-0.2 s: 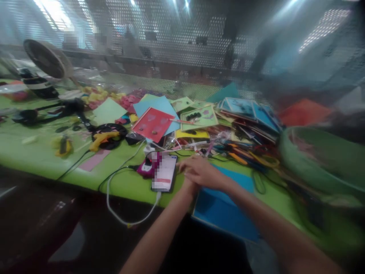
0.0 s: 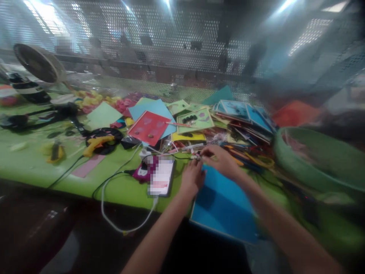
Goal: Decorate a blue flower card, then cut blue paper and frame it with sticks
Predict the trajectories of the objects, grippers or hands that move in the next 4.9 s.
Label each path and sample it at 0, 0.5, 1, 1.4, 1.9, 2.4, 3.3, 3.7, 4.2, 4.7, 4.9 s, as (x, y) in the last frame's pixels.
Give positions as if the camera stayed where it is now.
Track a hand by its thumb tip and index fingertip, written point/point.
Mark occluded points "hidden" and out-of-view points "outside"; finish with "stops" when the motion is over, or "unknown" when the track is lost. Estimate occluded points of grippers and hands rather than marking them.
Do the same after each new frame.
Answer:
left hand: (202, 170)/(202, 162) (204, 169)/(204, 163) (204, 169)/(204, 162) (204, 169)/(204, 161) (204, 169)/(203, 161) (204, 170)/(204, 162) (203, 170)/(204, 163) (204, 170)/(205, 161) (201, 166)/(202, 159) (199, 164)/(200, 156) (199, 161)/(200, 154)
right hand: (204, 157)/(201, 157) (225, 138)/(220, 133) (221, 138)/(219, 136) (223, 138)/(222, 136) (225, 134)/(222, 130) (229, 142)/(227, 141) (219, 135)/(219, 136) (239, 142)/(237, 142) (221, 144)/(214, 139) (211, 142)/(208, 138) (215, 145)/(211, 141)

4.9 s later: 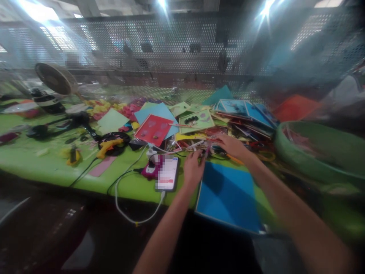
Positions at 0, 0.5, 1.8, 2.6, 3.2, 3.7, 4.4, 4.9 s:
thin wooden stick: hidden hidden (230, 154) (230, 155) (234, 149) (229, 153) (238, 147) (235, 153)
thin wooden stick: hidden hidden hidden hidden hidden hidden (205, 149) (215, 158)
left hand: (202, 158)/(203, 151) (198, 159)/(200, 152) (212, 163)/(209, 171) (211, 164)/(211, 171) (129, 242)/(132, 221) (214, 164)/(213, 151) (189, 158)/(189, 147) (211, 181)/(214, 173)
right hand: (217, 143)/(213, 139) (207, 137)/(203, 136) (250, 143)/(244, 147) (246, 146)/(241, 147) (256, 140)/(256, 142) (247, 146)/(245, 146) (260, 142)/(262, 143) (247, 146)/(251, 146)

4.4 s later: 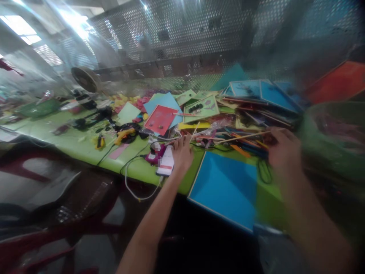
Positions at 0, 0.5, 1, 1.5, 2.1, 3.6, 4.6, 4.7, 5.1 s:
thin wooden stick: (242, 137) (238, 144) (227, 158) (224, 156) (226, 157) (224, 158) (230, 155) stops
thin wooden stick: (192, 137) (199, 146) stops
left hand: (190, 147)/(190, 136) (209, 171)/(214, 164) (207, 166)/(210, 163) (203, 163)/(205, 161) (202, 163)/(208, 157) (203, 163)/(207, 154) (202, 164)/(207, 157) stops
right hand: (270, 130)/(272, 132) (252, 135)/(257, 135) (244, 156)/(246, 157) (241, 158)/(242, 162) (241, 159)/(242, 162) (245, 161)/(244, 162) (334, 195)/(349, 201) (327, 193)/(349, 197) (337, 197)/(364, 200)

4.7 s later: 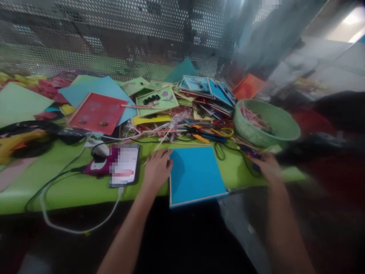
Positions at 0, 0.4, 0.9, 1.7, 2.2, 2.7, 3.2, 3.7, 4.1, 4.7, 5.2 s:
dark blue hot glue gun: (253, 153) (255, 150) (250, 150) (247, 152) (235, 149) (222, 146) (208, 142) (189, 141) stops
left hand: (170, 159)/(173, 152) (170, 160)/(173, 152) (216, 150)/(218, 142) (232, 149)/(227, 150) (169, 134)/(171, 133) (163, 138)/(165, 136) (173, 170)/(175, 162) stops
right hand: (251, 157)/(259, 156) (256, 157)/(265, 155) (254, 156)/(254, 150) (251, 160)/(254, 154) unknown

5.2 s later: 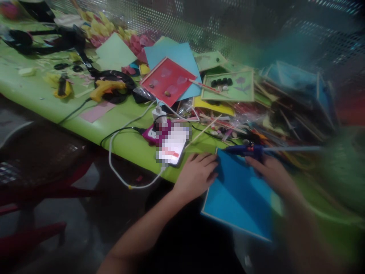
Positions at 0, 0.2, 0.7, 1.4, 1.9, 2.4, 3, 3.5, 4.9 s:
dark blue hot glue gun: (249, 152) (249, 152) (251, 152) (247, 152) (247, 152) (251, 153) (253, 154) (252, 155) (258, 156)
right hand: (244, 157)/(250, 167) (244, 157)/(251, 167) (246, 158)/(247, 165) (243, 156)/(244, 165) (242, 156)/(245, 167) (247, 157)/(250, 167) (248, 159)/(254, 170) (249, 159)/(256, 171) (253, 160)/(260, 173)

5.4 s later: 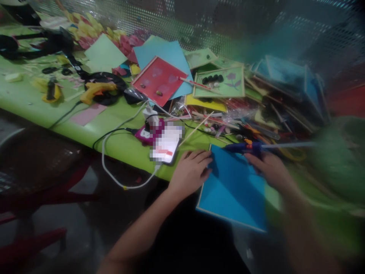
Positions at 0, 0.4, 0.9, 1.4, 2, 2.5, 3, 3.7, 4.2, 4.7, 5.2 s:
dark blue hot glue gun: (248, 149) (255, 150) (253, 151) (250, 150) (252, 152) (251, 152) (247, 150) (260, 158) (260, 157) (263, 158) (266, 160)
right hand: (243, 154)/(254, 166) (249, 154)/(253, 162) (248, 153)/(251, 163) (247, 155)/(252, 164) (249, 157)/(258, 168) (248, 157)/(259, 168) (244, 155)/(253, 165) (255, 162)/(266, 172) (255, 162)/(269, 174) (258, 164)/(269, 173) (260, 164)/(263, 172)

